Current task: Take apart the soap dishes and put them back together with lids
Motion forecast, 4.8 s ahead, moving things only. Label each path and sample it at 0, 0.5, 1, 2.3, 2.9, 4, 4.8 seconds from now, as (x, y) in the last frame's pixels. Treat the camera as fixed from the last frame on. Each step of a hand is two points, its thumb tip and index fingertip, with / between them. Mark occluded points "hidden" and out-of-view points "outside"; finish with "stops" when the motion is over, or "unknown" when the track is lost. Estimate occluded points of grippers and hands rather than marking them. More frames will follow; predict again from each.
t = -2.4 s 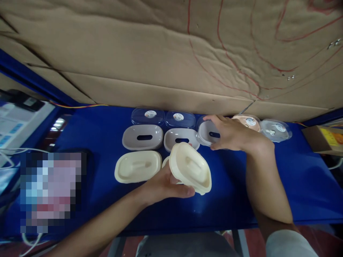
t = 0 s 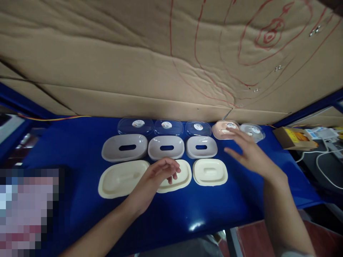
peach slotted soap tray: (225, 131) (223, 135) (222, 131) (184, 168) (188, 170) (227, 147) (228, 146)
cream soap dish base: hidden hidden (216, 134) (184, 168) (188, 169) (189, 168) (230, 174)
left hand: (178, 166)/(178, 170) (177, 165)/(178, 169) (182, 178)/(181, 158) (183, 194)/(174, 148) (184, 197)/(175, 151) (184, 191)/(176, 151) (196, 222)/(198, 170)
right hand: (226, 150)/(220, 138) (225, 143)/(225, 123) (222, 143)/(223, 119) unknown

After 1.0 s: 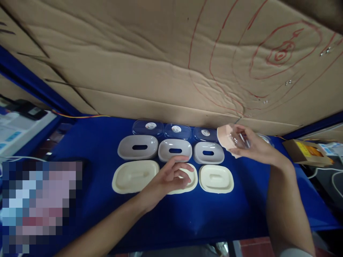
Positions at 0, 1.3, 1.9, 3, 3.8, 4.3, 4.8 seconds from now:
clear lid with sticker: (237, 138) hidden (230, 136) stops
peach slotted soap tray: (230, 138) (193, 171) (197, 172) (235, 155) stops
cream soap dish base: (226, 141) (194, 170) (198, 172) (198, 171) (238, 182) (248, 179) (249, 180)
left hand: (190, 180)/(189, 161) (191, 195)/(183, 151) (191, 199)/(184, 154) (192, 193)/(185, 154) (203, 225)/(205, 175) (201, 202)/(206, 187) (200, 206)/(206, 196)

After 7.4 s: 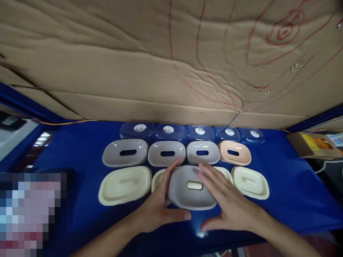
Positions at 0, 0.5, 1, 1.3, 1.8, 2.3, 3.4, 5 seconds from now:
gray slotted soap tray: (193, 187) (196, 185) (196, 187) (197, 188) (199, 191) (215, 182) (261, 153) (263, 153)
cream soap dish base: (194, 186) (196, 185) (197, 186) (198, 188) (199, 191) (195, 196) (195, 191) hidden
left hand: (190, 216)/(180, 160) (189, 212)/(184, 162) (186, 216)/(184, 164) (189, 221)/(184, 165) (189, 222)/(185, 166) (189, 228)/(186, 166) (187, 220)/(186, 166) (196, 225)/(205, 213)
right hand: (203, 226)/(200, 171) (202, 212)/(198, 177) (203, 213)/(194, 188) (202, 222)/(196, 183) (202, 220)/(201, 189) (218, 208)/(219, 176) (265, 160)/(268, 146) unknown

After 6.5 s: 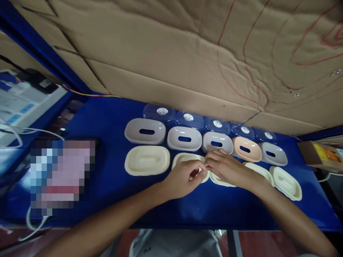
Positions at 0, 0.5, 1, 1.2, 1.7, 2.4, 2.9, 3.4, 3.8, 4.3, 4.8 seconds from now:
gray slotted soap tray: (145, 131) (145, 131) (145, 131) (145, 131) (145, 131) (143, 133) (193, 174) (205, 207) (202, 207) (201, 211) (202, 213)
cream soap dish base: (147, 161) (147, 161) (147, 161) (148, 158) (148, 169) (188, 207) (201, 204) (202, 208) (201, 207) (201, 211) (201, 210)
left hand: (204, 174)/(205, 178) (201, 169)/(204, 172) (192, 164)/(195, 161) (168, 163)/(170, 151) (153, 183)/(154, 170) (192, 229)/(195, 209) (197, 220)/(198, 202) (190, 216)/(192, 189) (190, 222)/(192, 191) (190, 226)/(194, 192) (189, 228)/(195, 194)

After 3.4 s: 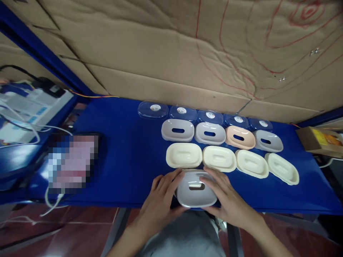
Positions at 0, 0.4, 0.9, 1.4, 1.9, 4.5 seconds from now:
clear lid with sticker: (153, 110) (153, 110) (153, 110) (153, 110) (153, 110) (192, 189)
gray slotted soap tray: (196, 188) (194, 189) (194, 193) (195, 196) (194, 194) (189, 192)
left hand: (185, 199)/(184, 173) (185, 204)/(185, 176) (185, 208)/(186, 176) (184, 210)/(188, 179) (186, 209)/(189, 177) (178, 193)/(180, 171)
right hand: (205, 202)/(199, 180) (207, 201)/(196, 178) (208, 206)/(196, 182) (208, 208)/(197, 187) (208, 211)/(194, 179) (194, 197)/(182, 185)

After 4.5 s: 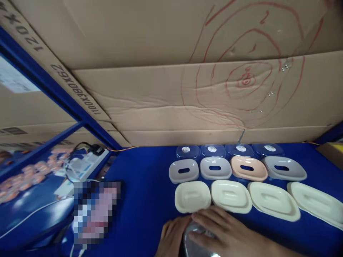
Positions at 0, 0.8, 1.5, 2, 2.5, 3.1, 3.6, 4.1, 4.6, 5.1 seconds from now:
clear lid with sticker: (203, 241) (202, 249) (151, 194) (159, 150) (156, 150) stops
gray slotted soap tray: (203, 246) (203, 254) (151, 199) (159, 154) (156, 153) stops
cream soap dish base: hidden hidden (150, 203) (159, 156) (156, 154) stops
gray slotted soap tray: (184, 171) (184, 171) (184, 171) (184, 171) (185, 170) (183, 169) (190, 195) (193, 195) (191, 193) (190, 194)
left hand: (193, 252)/(193, 218) outside/(195, 219) (136, 216)/(139, 189) (151, 163)/(155, 146) (180, 176)/(181, 164) (180, 183)/(175, 160) (185, 218)/(187, 178) (186, 212)/(194, 184) (191, 211)/(194, 180) (180, 214)/(187, 175)
right hand: (209, 254)/(191, 236) outside/(189, 230) outside/(192, 235) (205, 245)/(196, 228) (205, 242)/(196, 226) (206, 238)/(198, 228) (210, 213)/(203, 209) (208, 210)/(200, 207) (207, 203)/(196, 196) (190, 161)/(187, 148)

